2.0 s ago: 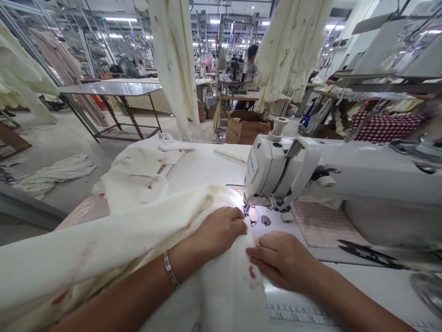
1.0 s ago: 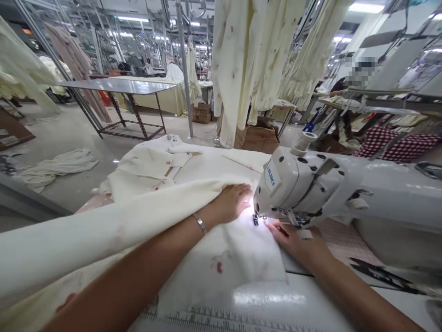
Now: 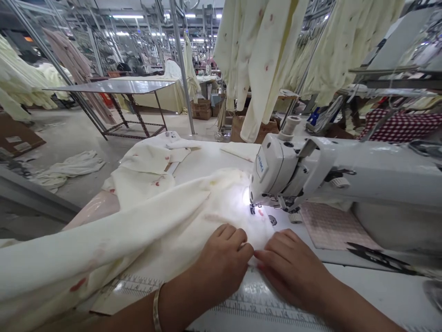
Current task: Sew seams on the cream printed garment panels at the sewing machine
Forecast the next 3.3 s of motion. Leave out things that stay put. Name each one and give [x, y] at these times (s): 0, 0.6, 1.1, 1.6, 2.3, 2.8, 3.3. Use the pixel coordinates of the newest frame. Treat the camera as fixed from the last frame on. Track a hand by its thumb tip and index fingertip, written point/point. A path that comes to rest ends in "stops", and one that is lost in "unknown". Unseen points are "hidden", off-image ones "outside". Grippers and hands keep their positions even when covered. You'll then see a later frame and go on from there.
cream printed garment panel: [159, 226] [157, 226] [158, 227] [159, 215] [163, 214] [161, 211] [158, 253]
left hand: [242, 257]/[245, 261] [241, 263]/[243, 264] [245, 254]/[249, 247] [248, 228]/[250, 215] [254, 224]/[249, 230] [242, 202]/[240, 207] [241, 240]/[239, 232]
right hand: [266, 260]/[259, 262] [261, 261]/[254, 264] [257, 268]/[252, 269] [259, 234]/[252, 234] [274, 210]/[265, 214] [270, 215]/[266, 215] [255, 251]/[249, 246]

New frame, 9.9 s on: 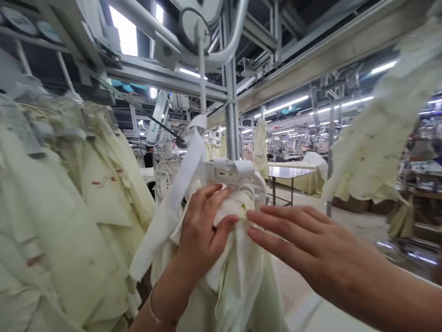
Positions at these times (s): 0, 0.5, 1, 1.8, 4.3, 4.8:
cream printed garment panel: [235, 263] [248, 260] hidden hidden hidden hidden
left hand: [234, 211]/[233, 188] [244, 213]/[250, 220] unknown

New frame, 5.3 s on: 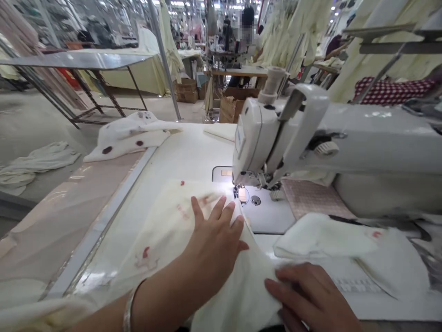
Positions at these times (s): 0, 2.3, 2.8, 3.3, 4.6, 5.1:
cream printed garment panel: [204, 258] hidden [187, 253] [174, 282] [191, 251] [197, 246]

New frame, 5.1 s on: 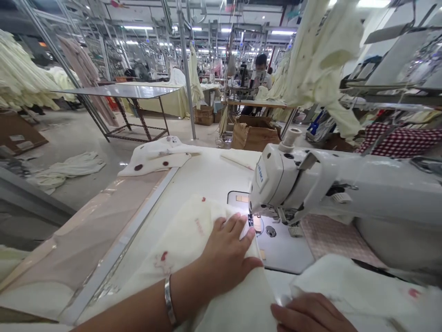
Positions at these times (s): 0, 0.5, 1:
cream printed garment panel: [211, 272] [204, 254] [203, 249]
left hand: [263, 258]/[255, 228] [262, 292]/[262, 251] [244, 235]/[243, 214]

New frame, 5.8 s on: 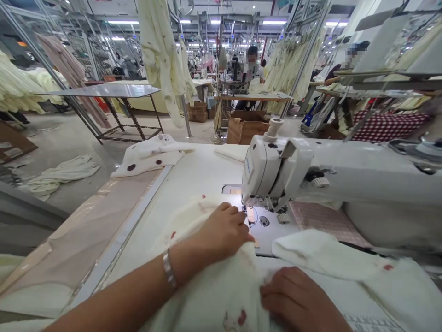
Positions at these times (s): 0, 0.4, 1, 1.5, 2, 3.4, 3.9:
cream printed garment panel: [211, 277] [190, 273] [185, 270] [197, 231] [191, 219] hidden [184, 271]
left hand: [258, 244]/[245, 240] [257, 314]/[261, 326] [256, 294]/[264, 295] [252, 291]/[248, 248] [235, 220]/[237, 208] unknown
right hand: [272, 302]/[264, 305] [271, 296]/[255, 287] [270, 305]/[259, 307] [262, 256]/[249, 254] [253, 226]/[245, 221] outside/[239, 299] [255, 315]/[240, 315]

